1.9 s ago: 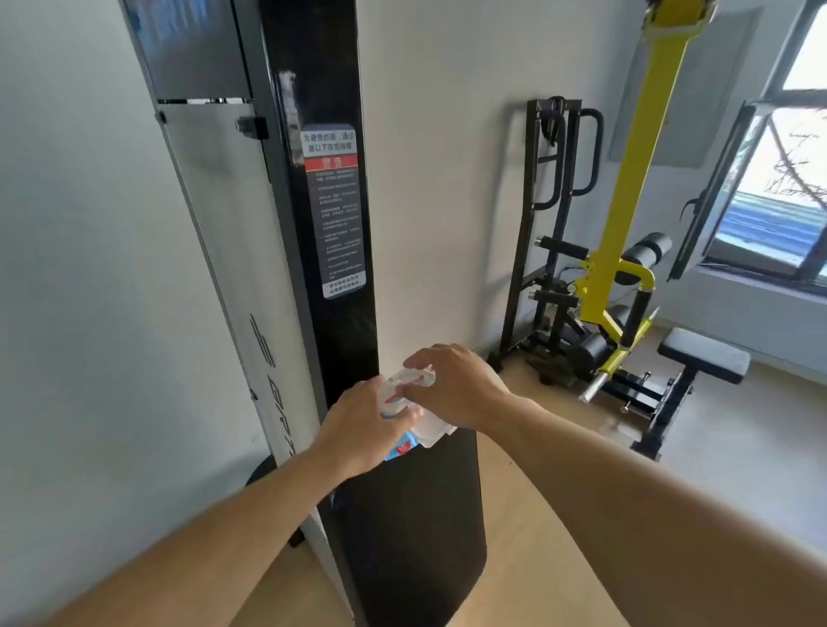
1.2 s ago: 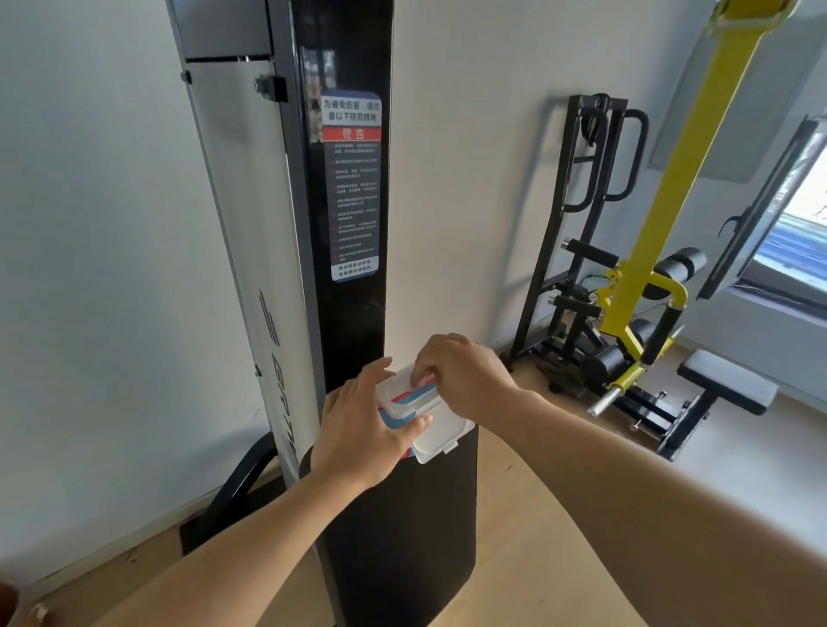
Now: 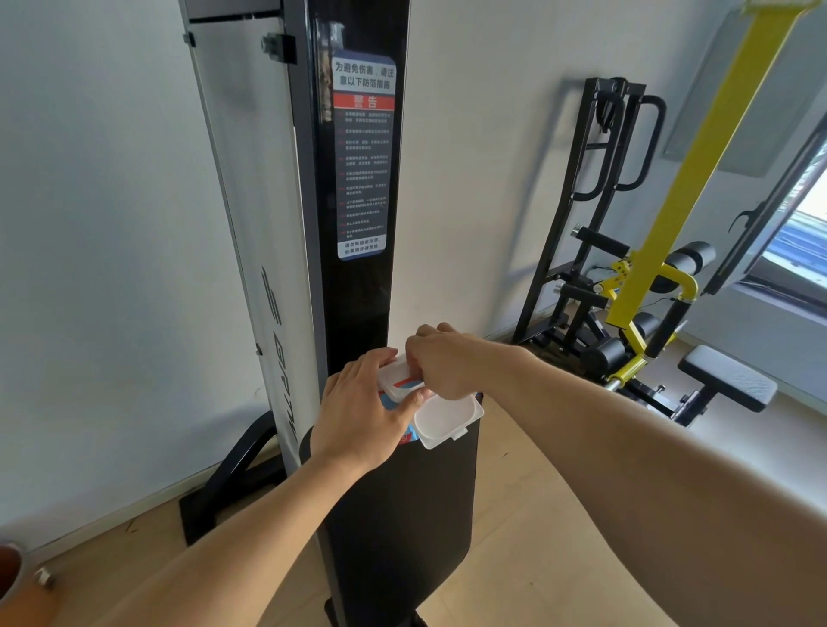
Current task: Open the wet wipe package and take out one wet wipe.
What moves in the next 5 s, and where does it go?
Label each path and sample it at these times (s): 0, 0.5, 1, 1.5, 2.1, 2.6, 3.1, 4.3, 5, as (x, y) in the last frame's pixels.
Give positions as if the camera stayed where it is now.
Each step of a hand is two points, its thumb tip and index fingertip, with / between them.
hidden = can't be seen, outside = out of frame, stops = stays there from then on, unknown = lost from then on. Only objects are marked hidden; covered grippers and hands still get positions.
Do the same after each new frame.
white wet wipe: hidden hidden hidden hidden (412, 356) (411, 349) (416, 358) (407, 351) (413, 324)
left hand: (428, 389)/(395, 353) (426, 389)/(397, 354) (428, 391)/(397, 356) (430, 395)/(399, 354) (424, 383)/(398, 361) (423, 383)/(399, 361) (425, 385)/(400, 355) (404, 357)/(393, 355) (415, 369)/(400, 366)
right hand: (417, 378)/(408, 359) (417, 364)/(414, 362) (418, 369)/(418, 362) (417, 373)/(406, 362) (420, 346)/(417, 351) (415, 323)/(412, 327) (413, 343)/(412, 341) (407, 328)/(413, 332) (423, 273)/(427, 278)

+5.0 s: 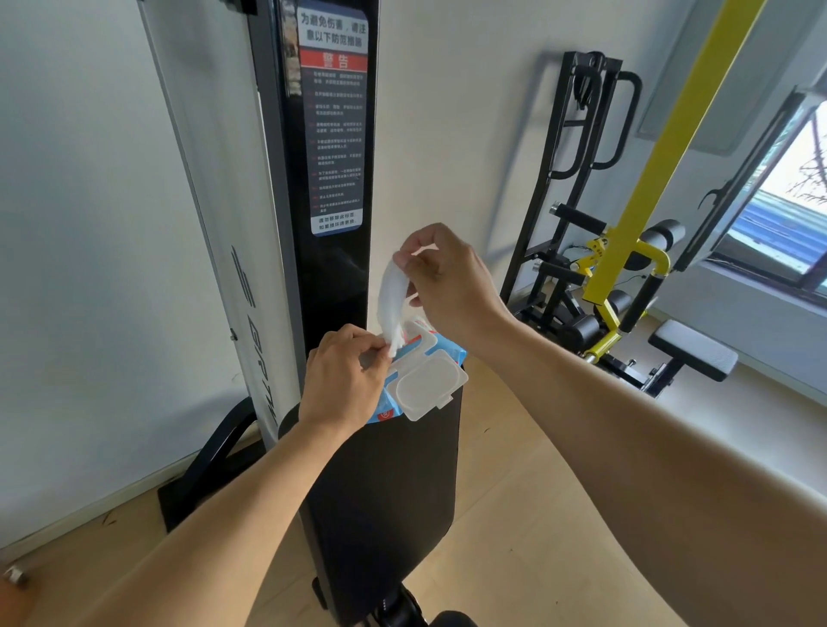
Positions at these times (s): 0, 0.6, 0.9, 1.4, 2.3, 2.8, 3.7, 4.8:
white wet wipe: (393, 301) (397, 315) (395, 331) (401, 323) (392, 341) (388, 345) (378, 323) (339, 322)
left hand: (396, 348)/(380, 346) (356, 331)/(361, 346) (368, 328)/(352, 327) (355, 324)/(351, 331) (344, 321)/(337, 332) (346, 329)/(348, 334) (303, 327)/(311, 312) (345, 286)/(332, 290)
right hand: (401, 248)/(406, 253) (434, 269)/(428, 275) (407, 287)/(409, 296) (379, 312)/(411, 313) (407, 319)/(408, 310) (392, 314)/(399, 312) (422, 291)/(447, 293) (432, 261)/(440, 284)

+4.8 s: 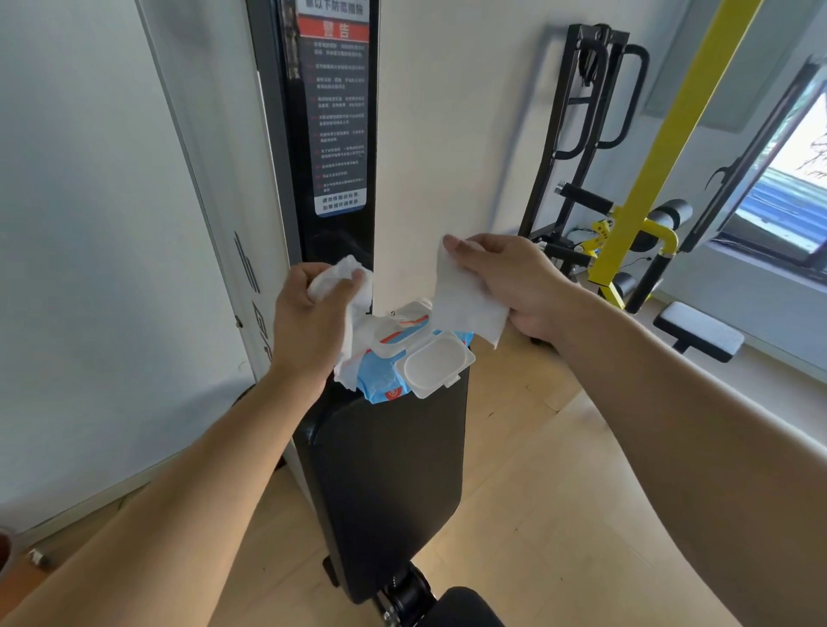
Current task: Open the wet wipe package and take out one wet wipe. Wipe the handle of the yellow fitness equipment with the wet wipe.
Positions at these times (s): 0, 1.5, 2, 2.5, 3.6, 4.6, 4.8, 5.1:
blue wet wipe package: (411, 354) (413, 358) (414, 360) (407, 360) (418, 338) stops
white wet wipe: (346, 304) (373, 334) (369, 334) (366, 334) (415, 288) outside outside outside
white wet wipe: (465, 300) (424, 337) hidden hidden hidden hidden hidden hidden
left hand: (352, 268)/(338, 272) (405, 324)/(394, 314) (393, 327)/(394, 320) (393, 326)/(371, 307) (418, 238)/(418, 249) outside outside outside
right hand: (439, 241)/(448, 264) (445, 305)/(466, 335) (428, 304)/(430, 310) (408, 313)/(432, 310) (428, 271)/(431, 290) outside outside outside

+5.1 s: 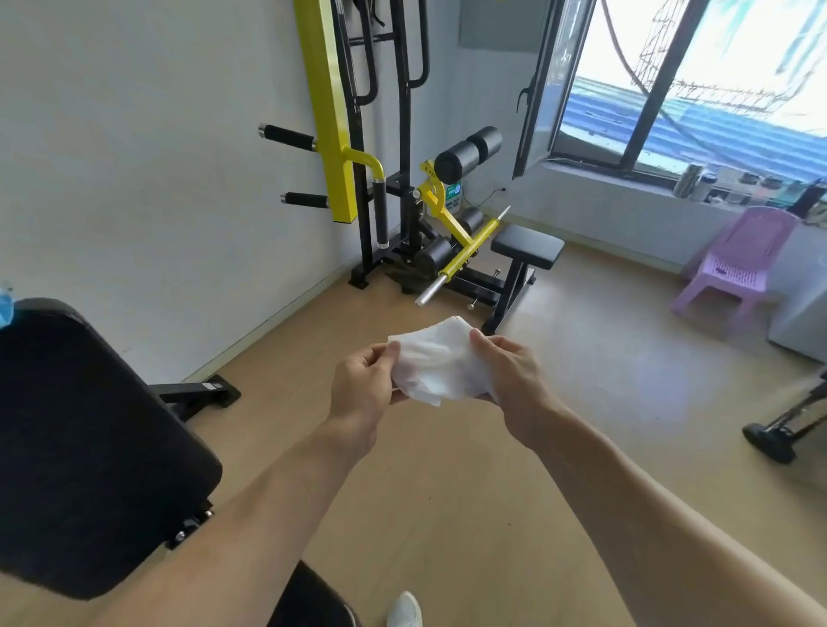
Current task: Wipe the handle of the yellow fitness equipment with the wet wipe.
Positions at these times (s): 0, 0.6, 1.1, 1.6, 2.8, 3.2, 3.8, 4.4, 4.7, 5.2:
white wet wipe: (437, 361) (382, 256) (388, 201) (381, 187) (384, 202) (383, 200) (384, 197) (385, 185) (384, 208) (385, 212)
left hand: (393, 342)/(407, 355) (377, 248)/(383, 255) (375, 199)/(368, 201) (368, 175)/(372, 174) (378, 149)/(370, 158) (378, 140)/(368, 166) (379, 140)/(370, 166) (378, 140)/(371, 163) (378, 138)/(371, 164) (379, 139)/(372, 158)
right hand: (471, 329)/(465, 349) (393, 247)/(393, 247) (395, 198)/(396, 198) (393, 186)/(385, 189) (374, 200)/(380, 201) (373, 198)/(379, 200) (374, 192)/(381, 197) (372, 181)/(378, 184) (375, 206)/(382, 210) (375, 211)/(382, 212)

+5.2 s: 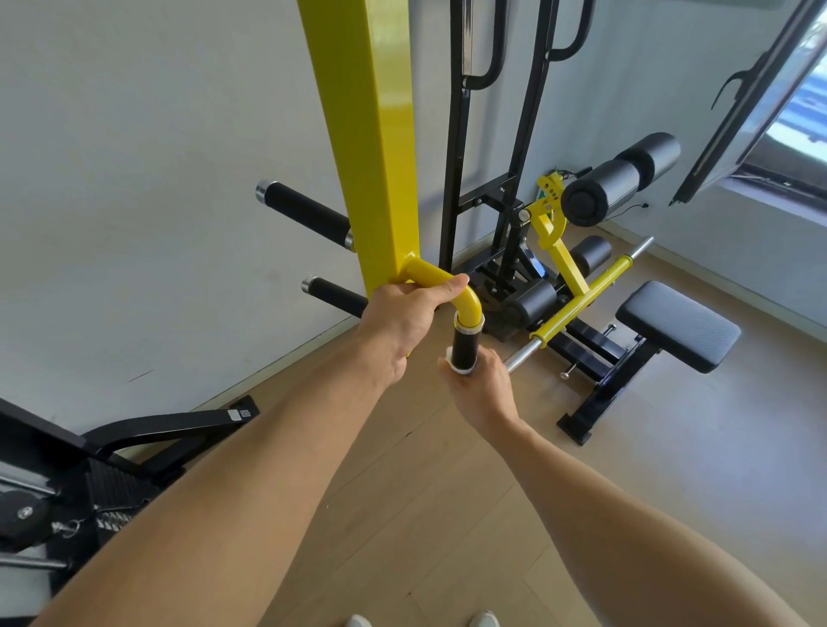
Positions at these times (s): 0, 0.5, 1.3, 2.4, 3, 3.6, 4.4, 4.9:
white wet wipe: (459, 367) (468, 329) (455, 364) (453, 342) (463, 381) (453, 363) (462, 338) (468, 343)
left hand: (471, 266)/(449, 292) (472, 269)/(445, 299) (458, 274)/(452, 310) (467, 276)/(459, 315) (459, 277)/(446, 325) (457, 279)/(445, 328) (457, 281)/(451, 328) (463, 277)/(447, 335)
right hand: (441, 360)/(453, 367) (445, 321)/(452, 329) (428, 360)/(447, 362) (421, 339)/(442, 324) (441, 400)/(464, 314) (440, 375)/(451, 351) (422, 325)/(436, 321) (443, 334)/(452, 349)

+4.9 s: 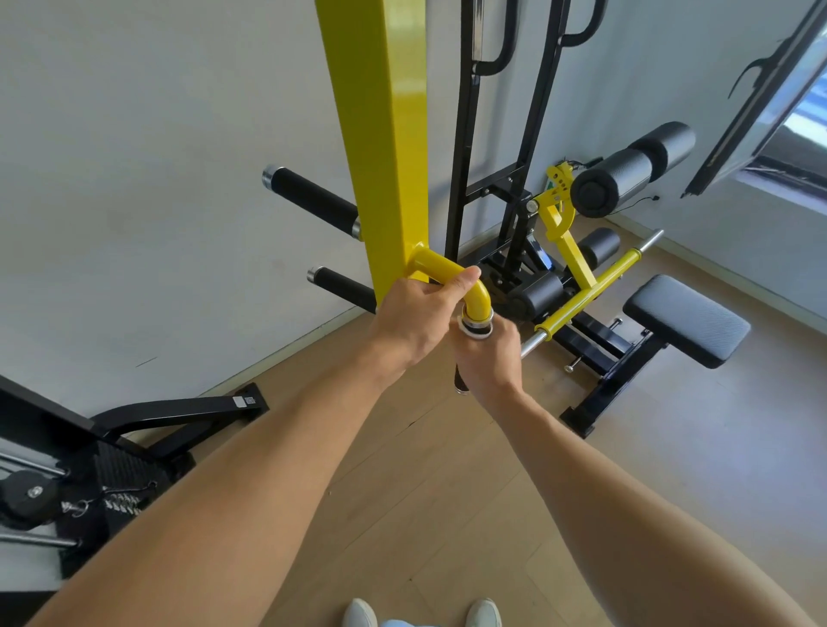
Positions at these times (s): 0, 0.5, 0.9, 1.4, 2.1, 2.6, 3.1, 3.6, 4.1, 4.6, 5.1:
white wet wipe: (474, 331) (473, 329) (473, 339) (473, 327) (407, 380) (326, 323) (344, 292) (350, 229) (356, 260) (349, 265) (387, 287)
left hand: (471, 263)/(455, 321) (468, 264)/(453, 316) (467, 267)/(453, 317) (467, 266)/(461, 312) (408, 263)/(398, 287) (275, 249)/(286, 258) (326, 261)/(325, 254) (349, 246)/(345, 242) (345, 247)/(344, 240) (355, 266)/(365, 255) (385, 293)/(396, 273)
right hand: (449, 322)/(458, 337) (448, 319)/(456, 339) (445, 327)/(457, 344) (445, 321)/(454, 333) (383, 391)/(395, 392) (312, 321)/(322, 324) (343, 290)/(326, 285) (353, 235)/(357, 224) (352, 284)/(375, 239) (352, 296)/(360, 226) (395, 235)/(407, 240)

